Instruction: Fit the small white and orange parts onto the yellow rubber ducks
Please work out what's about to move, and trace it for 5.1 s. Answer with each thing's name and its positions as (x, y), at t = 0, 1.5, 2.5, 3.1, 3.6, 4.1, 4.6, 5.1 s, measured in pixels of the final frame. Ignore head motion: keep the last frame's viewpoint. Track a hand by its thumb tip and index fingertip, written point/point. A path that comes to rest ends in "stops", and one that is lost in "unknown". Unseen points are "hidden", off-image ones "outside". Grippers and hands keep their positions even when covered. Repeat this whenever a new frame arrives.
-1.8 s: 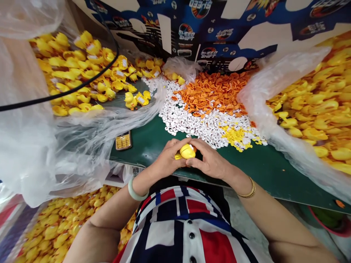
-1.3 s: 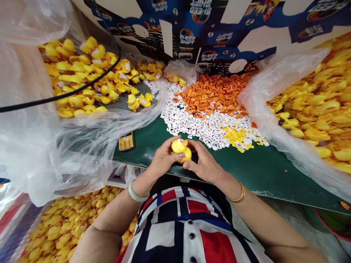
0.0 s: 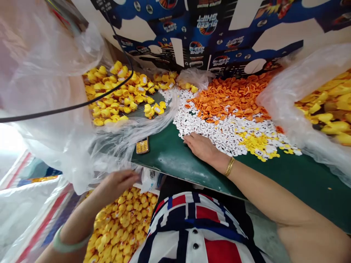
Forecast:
yellow duck half with white insert: (149, 111) (149, 111) (149, 111) (149, 111) (149, 111) (144, 106) (193, 135) (197, 153)
orange duck beak: hidden (200, 131) (199, 131) (201, 136) (198, 133) (198, 136) (202, 143) (217, 149)
white duck eye piece: hidden (205, 134) (202, 133) (205, 135) (202, 131) (201, 133) (204, 140) (220, 144)
left hand: (135, 180)/(136, 179) (201, 129)/(198, 126) (202, 136)/(200, 128) (204, 138)/(204, 133) (200, 135)/(201, 134) (147, 103)/(145, 103) (195, 136)/(194, 132) (192, 136)/(204, 141)
right hand: (187, 143)/(186, 143) (207, 133)/(202, 129) (202, 134)/(201, 134) (205, 135)/(203, 134) (200, 139)/(201, 130) (200, 139)/(199, 133) (202, 147)/(200, 136) (220, 155)/(214, 144)

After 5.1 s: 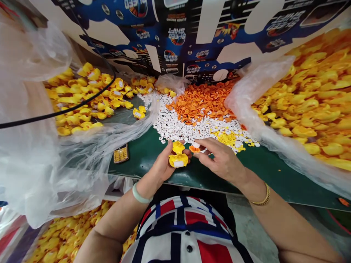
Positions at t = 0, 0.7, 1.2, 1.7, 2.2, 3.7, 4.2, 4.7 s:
yellow duck half with white insert: (178, 156) (183, 163) (187, 176) (184, 146) (183, 147) (183, 149) (184, 145) (179, 147)
orange duck beak: (194, 149) (191, 155) (198, 171) (190, 137) (190, 139) (190, 141) (191, 138) (184, 138)
left hand: (171, 139)/(184, 143) (184, 150)/(190, 154) (192, 164)/(201, 159) (183, 133)/(187, 132) (182, 134)/(188, 133) (180, 134)/(187, 137) (182, 132)/(188, 135) (174, 132)/(182, 136)
right hand: (197, 155)/(191, 145) (193, 159)/(186, 150) (198, 175)/(193, 159) (225, 151)/(223, 150) (227, 153)/(224, 152) (215, 149)/(208, 147) unknown

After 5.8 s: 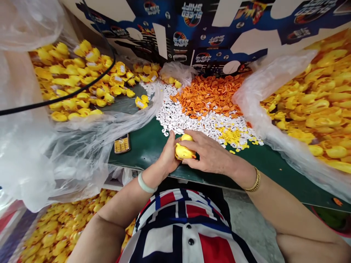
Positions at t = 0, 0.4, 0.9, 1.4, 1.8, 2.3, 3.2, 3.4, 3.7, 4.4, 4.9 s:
plain yellow duck half shell: (186, 148) (186, 148) (185, 148) (183, 152) (186, 153) (187, 151) (183, 155) (184, 152) (180, 156) hidden hidden
left hand: (172, 130)/(191, 137) (174, 131)/(191, 139) (172, 131)/(189, 138) (178, 132)/(194, 140) (189, 149)/(192, 141) (185, 159)/(186, 141) (184, 138)/(182, 143) (178, 135)/(179, 136) (176, 137)/(179, 141) (128, 195)/(125, 199) (191, 114)/(194, 115)
right hand: (186, 158)/(179, 146) (187, 157)/(179, 145) (185, 159)/(177, 147) (183, 162)/(179, 143) (183, 165)/(183, 139) (182, 158)/(183, 145) (176, 162)/(184, 150) (176, 160)/(185, 149) (172, 171)/(182, 149) (185, 138)/(189, 137) (188, 140)/(187, 140)

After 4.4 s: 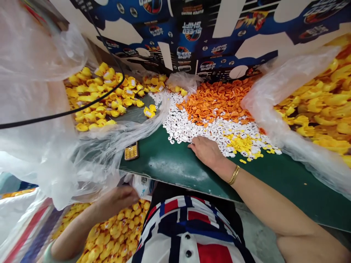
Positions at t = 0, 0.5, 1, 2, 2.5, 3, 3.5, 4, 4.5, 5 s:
yellow duck half with white insert: (150, 111) (150, 111) (150, 111) (150, 111) (150, 111) (151, 111) (178, 148) (184, 162) (192, 169) (195, 173)
orange duck beak: hidden hidden (198, 137) (190, 145) (188, 146) (188, 145) (187, 160) (200, 159) (200, 162) (204, 169)
white duck eye piece: hidden hidden (203, 136) (192, 145) (190, 142) (190, 141) (187, 155) (201, 155) hidden hidden
left hand: (134, 201)/(133, 205) (197, 121)/(199, 122) (198, 137)/(198, 135) (192, 147)/(192, 145) (187, 143)/(187, 145) (152, 109)/(147, 105) (177, 157)/(182, 146) (188, 161)/(188, 152) (195, 163)/(197, 159) (195, 158)/(204, 160)
right hand: (190, 145)/(194, 144) (193, 148)/(192, 148) (206, 134)/(201, 134) (194, 144)/(189, 145) (188, 149)/(188, 141) (190, 147)/(188, 140) (187, 164)/(182, 153) (203, 162)/(200, 155) (201, 169)/(196, 158) (207, 171)/(201, 158)

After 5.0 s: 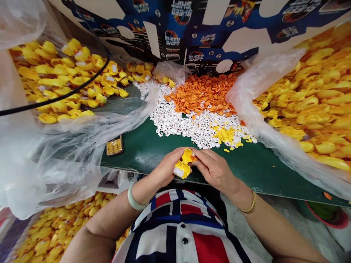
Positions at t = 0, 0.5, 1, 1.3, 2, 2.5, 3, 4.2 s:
yellow duck half with white insert: (184, 164) (181, 155) (182, 143) (182, 142) (181, 142) (179, 142) (180, 139) (167, 147)
orange duck beak: (194, 159) (191, 148) (188, 135) (188, 135) (187, 135) (185, 134) (186, 131) (173, 138)
small yellow plastic piece: hidden hidden hidden hidden (186, 152) (183, 150) (184, 148) (173, 156)
left hand: (185, 148)/(193, 150) (186, 147)/(191, 138) (184, 126)/(188, 128) (183, 128)/(187, 129) (183, 128)/(185, 131) (180, 128)/(183, 129) (181, 126)/(184, 127) (160, 131)/(172, 135)
right hand: (196, 161)/(190, 148) (222, 153)/(219, 149) (226, 150)/(224, 148) (225, 148)/(225, 150) (188, 156)/(184, 154) (189, 149)/(189, 148) unknown

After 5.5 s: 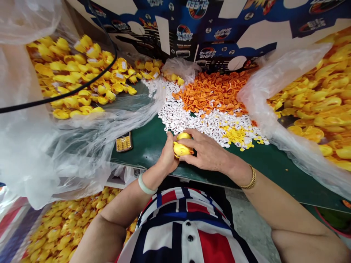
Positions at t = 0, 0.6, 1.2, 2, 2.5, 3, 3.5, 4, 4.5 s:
yellow duck half with white insert: (178, 149) (182, 155) (179, 150) (180, 154) (138, 198) hidden hidden hidden hidden
white duck eye piece: hidden hidden (172, 140) (152, 167) (141, 182) hidden hidden hidden hidden
plain yellow duck half shell: (183, 146) (185, 150) (182, 148) (183, 153) (139, 200) hidden hidden hidden hidden
orange duck beak: hidden hidden hidden hidden hidden (200, 116) (189, 131) (162, 150) (163, 145)
white duck eye piece: hidden hidden hidden hidden hidden hidden hidden (169, 132) (174, 138)
left hand: (169, 129)/(186, 134) (188, 157)/(188, 136) (181, 153)/(176, 135) (177, 134)/(179, 137) (153, 186)/(148, 188) unknown
right hand: (183, 155)/(177, 146) (186, 155)/(185, 141) (179, 161)/(181, 141) (174, 166)/(184, 143) (185, 155)/(182, 153) (203, 114)/(203, 117) (194, 129)/(191, 130) (167, 135)/(169, 134) (173, 137)/(173, 141)

